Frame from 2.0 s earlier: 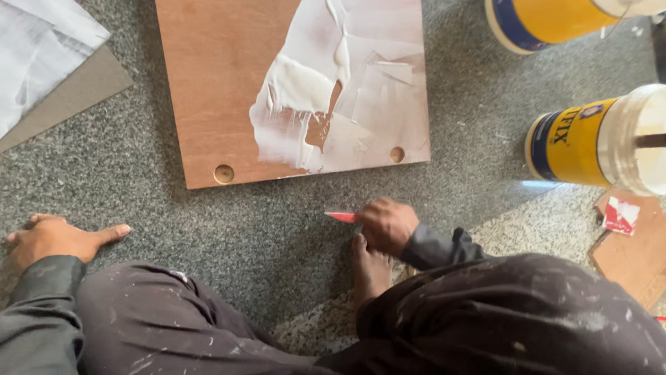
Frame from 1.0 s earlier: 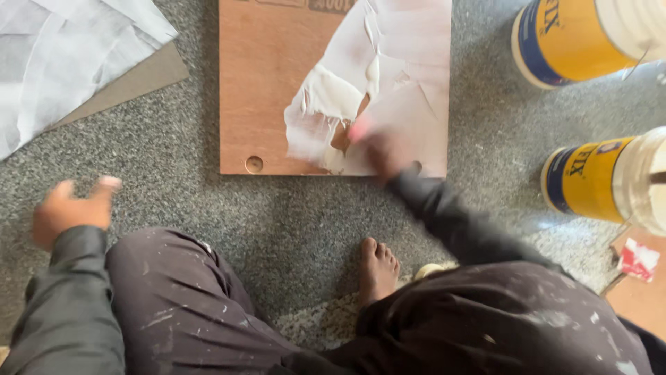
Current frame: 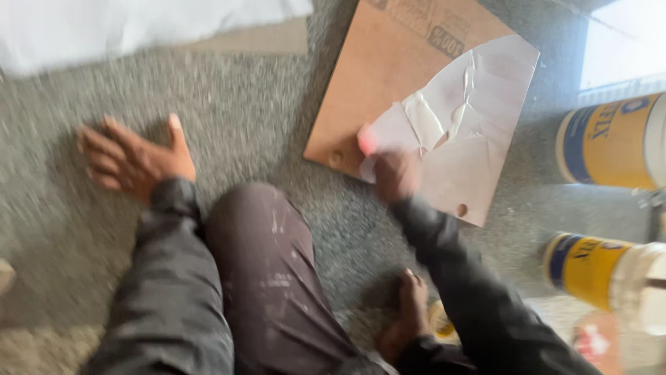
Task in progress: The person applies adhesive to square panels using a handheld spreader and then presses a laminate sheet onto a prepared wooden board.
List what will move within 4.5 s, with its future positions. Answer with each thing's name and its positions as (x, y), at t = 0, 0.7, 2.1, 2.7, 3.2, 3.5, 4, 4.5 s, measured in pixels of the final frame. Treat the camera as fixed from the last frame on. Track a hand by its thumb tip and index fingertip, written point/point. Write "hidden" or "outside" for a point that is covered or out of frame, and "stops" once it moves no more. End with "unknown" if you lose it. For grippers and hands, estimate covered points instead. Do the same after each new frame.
red plastic adhesive spreader: (368, 141) (422, 117) (282, 183) (396, 131) (337, 163) (357, 163) (435, 117) (439, 101)
left hand: (172, 119)/(99, 121) (153, 107)/(88, 128) (153, 109)/(88, 130) (152, 108)/(86, 128) (154, 107)/(91, 126) (153, 104)/(89, 123) (139, 109)/(71, 131) (138, 114)/(71, 135)
right hand: (377, 162)/(376, 161) (397, 133)/(398, 130) (329, 187)/(333, 178) (384, 151)/(381, 155) (354, 166)/(346, 165) (386, 152)/(372, 152) (420, 126)/(424, 120) (416, 100)/(419, 95)

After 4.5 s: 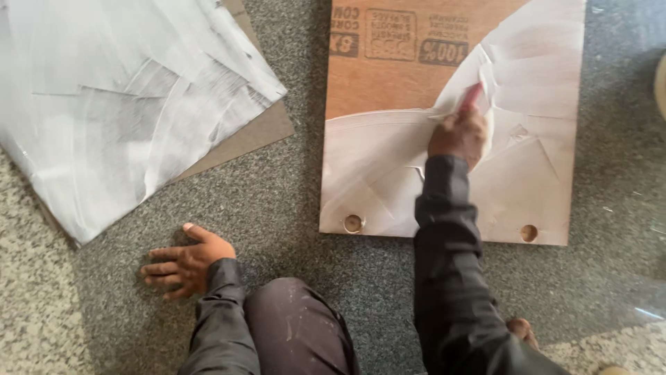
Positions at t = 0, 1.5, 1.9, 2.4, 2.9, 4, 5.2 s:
red plastic adhesive spreader: (470, 99) (443, 108) (466, 103) (420, 51) (448, 20) (448, 73) (521, 93)
left hand: (186, 223)/(147, 256) (297, 40)/(271, 18) (307, 56)/(281, 26) (302, 49)/(278, 19) (304, 41)/(279, 13) (295, 105)/(269, 28) (308, 104)/(280, 32)
right hand: (442, 107)/(444, 100) (450, 135)/(453, 119) (454, 123)/(455, 114) (434, 87)/(439, 72) (454, 49)/(456, 41) (438, 93)/(439, 84) (501, 95)/(508, 89)

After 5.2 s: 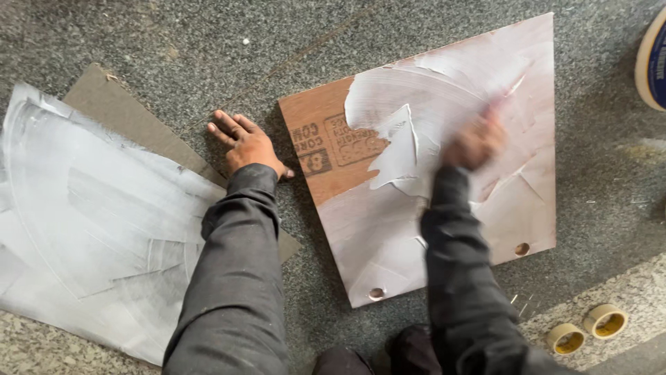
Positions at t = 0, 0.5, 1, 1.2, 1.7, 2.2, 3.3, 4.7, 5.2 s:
red plastic adhesive spreader: (496, 106) (547, 104) (396, 104) (369, 199) (295, 157) (288, 137) (441, 115) (473, 70) (541, 92)
left hand: (290, 173)/(232, 113) (298, 172)/(240, 111) (297, 169)/(239, 108) (298, 166)/(238, 103) (271, 166)/(237, 92) (278, 168)/(243, 92) (253, 133)/(238, 95) (267, 185)/(232, 115) (260, 184)/(223, 114)
right hand: (477, 111)/(483, 101) (538, 112)/(552, 93) (389, 136)/(389, 122) (401, 206)/(397, 200) (315, 173)/(315, 161) (311, 156)/(307, 142) (429, 128)/(440, 99) (464, 98)/(469, 80) (508, 89)/(533, 64)

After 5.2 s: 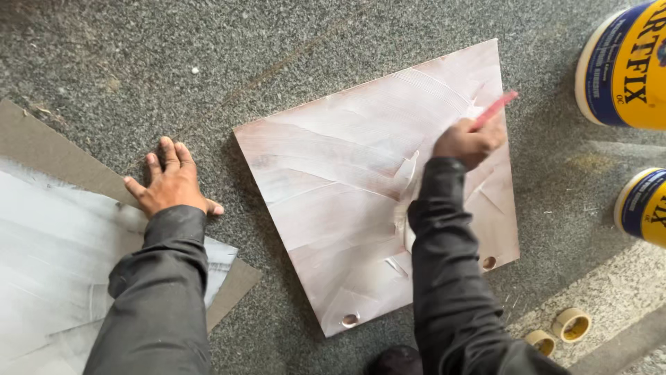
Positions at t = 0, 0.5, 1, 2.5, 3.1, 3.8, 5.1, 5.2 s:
red plastic adhesive spreader: (493, 109) (470, 61) (465, 70) hidden (427, 228) (313, 98) (452, 98) (512, 112)
left hand: (222, 212)/(179, 141) (214, 213)/(170, 143) (215, 207)/(169, 135) (270, 307)/(282, 315) (274, 290)/(286, 302) (286, 308)/(299, 324) (306, 310)/(317, 326) (306, 311)/(317, 325)
right hand: (464, 107)/(484, 84) (451, 73)/(464, 57) (505, 74)/(487, 67) unknown

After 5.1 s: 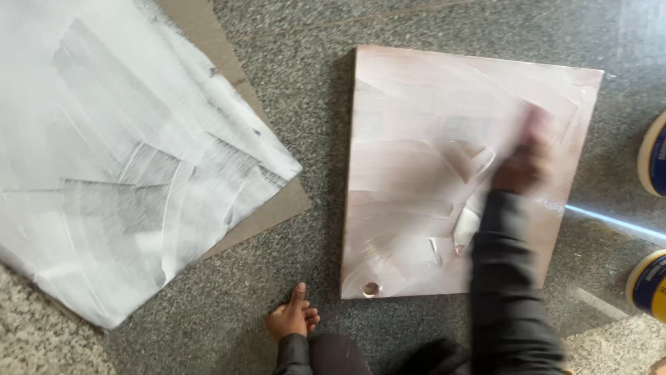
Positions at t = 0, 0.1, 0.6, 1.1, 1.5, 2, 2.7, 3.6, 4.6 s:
red plastic adhesive spreader: (534, 122) (573, 159) (508, 163) (326, 195) (388, 150) (355, 280) (420, 171) (447, 245) (478, 178)
left hand: (302, 284)/(305, 305) (302, 284)/(305, 304) (295, 287)/(299, 307) (291, 285)/(295, 304) (297, 270)/(301, 287) (301, 252)/(306, 270) (302, 254)/(305, 273) (298, 252)/(300, 270) (297, 254)/(300, 273)
right hand: (510, 134)/(522, 121) (553, 154)/(567, 142) (495, 178)/(495, 167) (340, 226)/(338, 212) (399, 180)/(391, 176) (385, 280)/(372, 276) (436, 197)/(425, 192) (461, 262)/(458, 261) (493, 196)/(480, 190)

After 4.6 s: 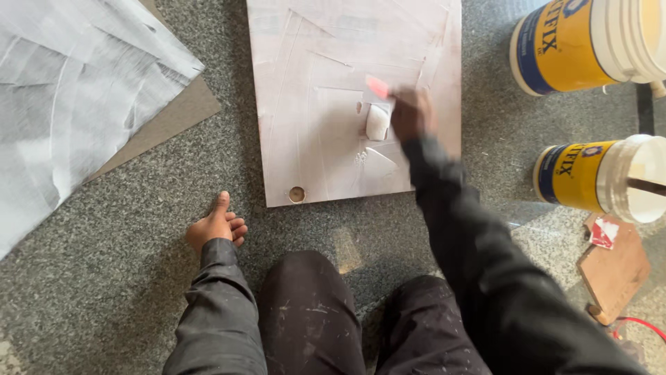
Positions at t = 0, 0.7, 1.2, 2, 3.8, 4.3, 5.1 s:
red plastic adhesive spreader: (380, 87) (380, 203) (355, 74) (398, 160) outside (441, 173) (384, 124)
left hand: (225, 194)/(231, 217) (225, 191)/(232, 213) (223, 194)/(229, 218) (223, 189)/(230, 214) (201, 175)/(198, 203) (203, 193)/(204, 215) (209, 217)/(214, 242)
right hand: (396, 103)/(385, 99) (386, 207)/(378, 203) (377, 86)/(358, 82) (398, 170)/(393, 156) outside/(665, 220) (461, 192)/(452, 179) (390, 138)/(385, 136)

